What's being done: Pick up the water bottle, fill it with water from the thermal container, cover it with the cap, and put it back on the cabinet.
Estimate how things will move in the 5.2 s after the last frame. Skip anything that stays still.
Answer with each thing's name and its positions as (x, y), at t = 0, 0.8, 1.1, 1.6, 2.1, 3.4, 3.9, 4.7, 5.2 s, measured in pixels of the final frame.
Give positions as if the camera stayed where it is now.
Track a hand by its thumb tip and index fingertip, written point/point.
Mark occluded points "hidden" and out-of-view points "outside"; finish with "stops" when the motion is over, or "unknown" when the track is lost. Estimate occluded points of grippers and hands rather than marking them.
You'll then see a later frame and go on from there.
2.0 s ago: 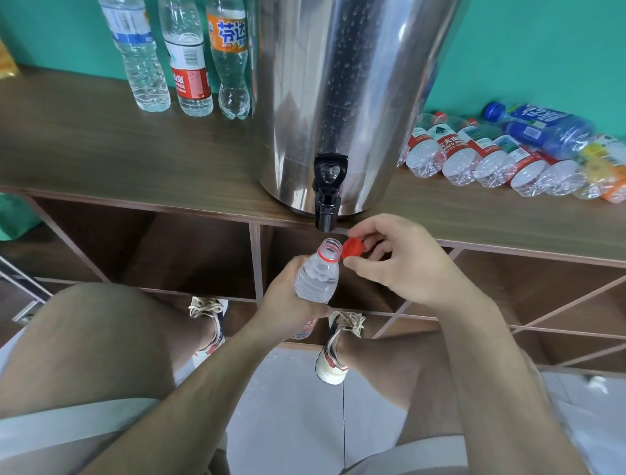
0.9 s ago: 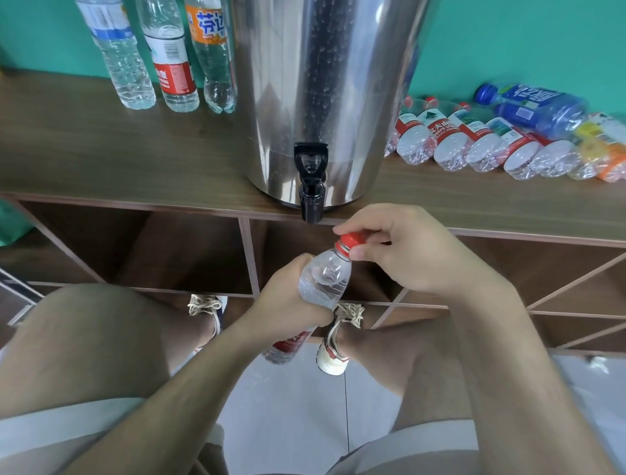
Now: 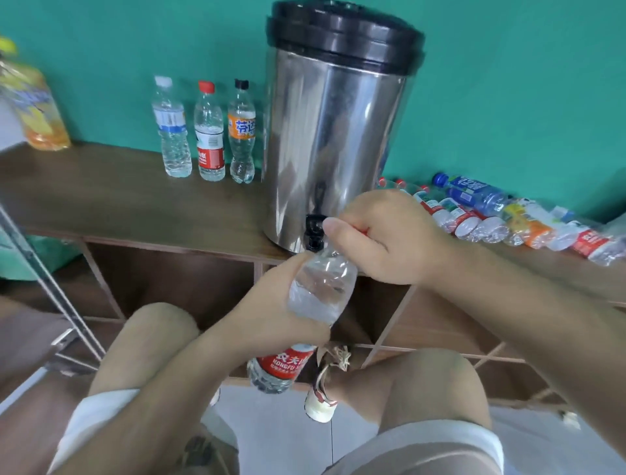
clear water bottle with red and white label: (305, 315) (169, 177) (165, 153) (167, 139) stops
red bottle cap: hidden (150, 110) (150, 96) (152, 85) stops
blue plastic bottle: (476, 194) (476, 194) (476, 194) (476, 194) (476, 194) (464, 196) (457, 204) (329, 300) (312, 325)
blue bottle cap: (440, 180) (440, 180) (440, 180) (440, 180) (440, 180) (443, 179) (442, 160) (383, 245) (360, 256)
left hand: (324, 330)/(334, 284) (186, 180)/(162, 152) (180, 180)/(157, 151) (176, 171)/(161, 148) (167, 191)/(168, 170) (468, 202)/(476, 186) (497, 187)/(464, 171) (347, 413)/(339, 316) (337, 419)/(327, 349)
right hand: (325, 214)/(368, 247) (141, 157)/(167, 143) (143, 143)/(161, 126) (153, 138)/(171, 126) (168, 153)/(171, 148) (473, 200)/(502, 192) (475, 227)/(515, 209) (385, 256)/(410, 285) (382, 296)/(409, 363)

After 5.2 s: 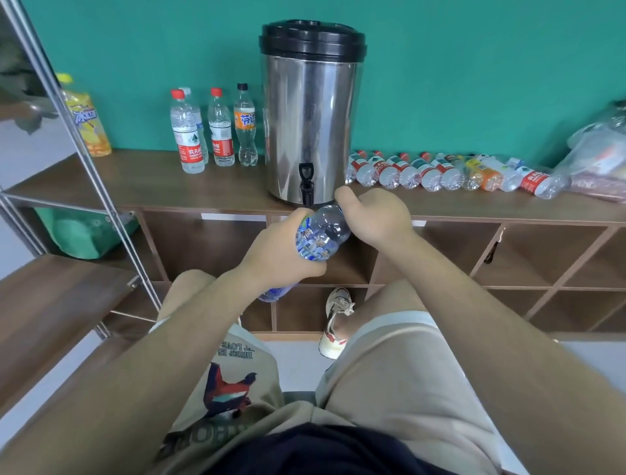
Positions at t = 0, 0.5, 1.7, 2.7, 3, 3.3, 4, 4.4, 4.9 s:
blue plastic bottle: (311, 245) (293, 254) (303, 245) stops
blue bottle cap: (339, 189) (321, 198) (363, 190) hidden hidden hidden hidden hidden hidden
black tap lever of the thermal container: (306, 170) (306, 170) (306, 170) (307, 174) (307, 183) (310, 187) (319, 189) stops
left hand: (325, 264)/(316, 226) (308, 259)/(314, 238) (318, 257)/(305, 234) stops
right hand: (344, 189)/(363, 223) (318, 193)/(321, 197) (355, 186)/(361, 182) (301, 180)/(295, 168) (313, 182)/(306, 183) (312, 196)/(305, 191) (319, 191)/(315, 187) (324, 192)/(314, 187) (331, 191)/(314, 187)

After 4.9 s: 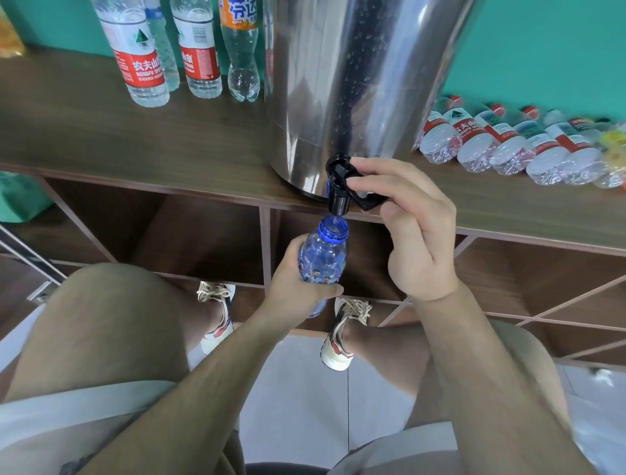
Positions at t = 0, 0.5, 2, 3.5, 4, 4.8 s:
right hand: (392, 199)/(357, 182) (381, 223)/(355, 184) (374, 231)/(349, 186) stops

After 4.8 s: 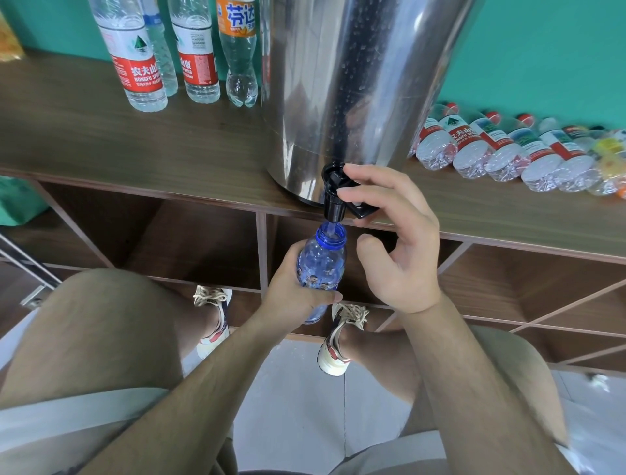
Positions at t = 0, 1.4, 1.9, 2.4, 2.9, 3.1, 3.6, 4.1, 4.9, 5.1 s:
right hand: (370, 236)/(345, 191) (376, 236)/(346, 193) (381, 233)/(346, 195) (380, 232)/(346, 194) (379, 231)/(346, 193) (380, 231)/(347, 193) (365, 226)/(346, 193) (373, 231)/(346, 193) (366, 210)/(352, 192) (368, 205)/(351, 188)

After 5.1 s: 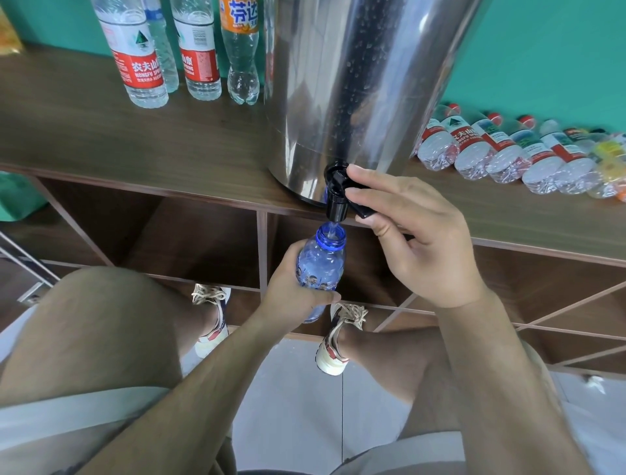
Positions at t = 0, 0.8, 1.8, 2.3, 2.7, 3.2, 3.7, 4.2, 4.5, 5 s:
blue bottle cap: hidden hidden hidden hidden hidden hidden (407, 203) (407, 203) (411, 201) (393, 213)
black tap lever of the thermal container: (360, 205) (360, 204) (360, 203) (360, 204) (361, 203) (360, 200) (352, 158) (344, 159) stops
right hand: (371, 205)/(355, 188) (377, 212)/(357, 192) (368, 213)/(355, 191) (368, 209)/(353, 189) (369, 207)/(354, 189) (372, 199)/(354, 185) (367, 162)/(352, 146) (400, 189)/(406, 172) (383, 216)/(411, 192) (383, 221)/(393, 214)

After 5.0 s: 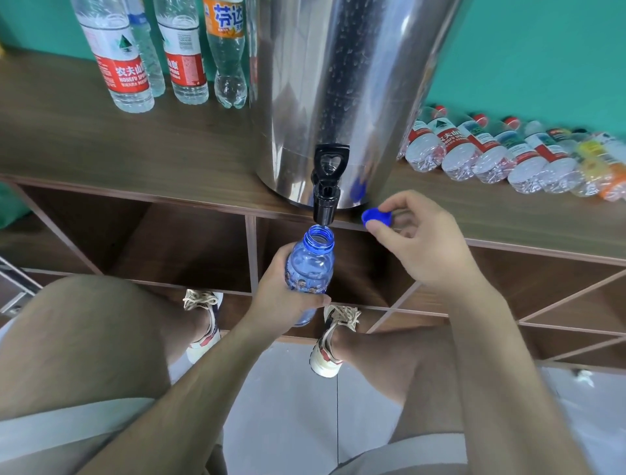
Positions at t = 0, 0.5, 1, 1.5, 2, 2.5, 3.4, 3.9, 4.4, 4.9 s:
blue plastic bottle: (308, 272) (326, 294) (340, 338) (343, 329) (322, 308) (161, 154) (162, 59) (151, 45) (165, 55) (165, 55)
blue bottle cap: (376, 217) (348, 267) (407, 325) (396, 349) (352, 252) outside outside outside outside outside
left hand: (328, 300)/(308, 250) (337, 332)/(327, 272) (350, 383)/(365, 318) (357, 381)/(369, 313) (345, 347)/(345, 273) (199, 179)/(137, 109) (180, 116)/(151, 82) (191, 128)/(180, 93) (249, 11)/outside (609, 180)/(620, 130)
right hand: (371, 224)/(380, 216) (347, 262)/(349, 235) (370, 283)/(399, 296) (368, 243)/(439, 290) (308, 208)/(408, 243) outside/(190, 51) (130, 25)/outside (144, 28)/outside outside outside

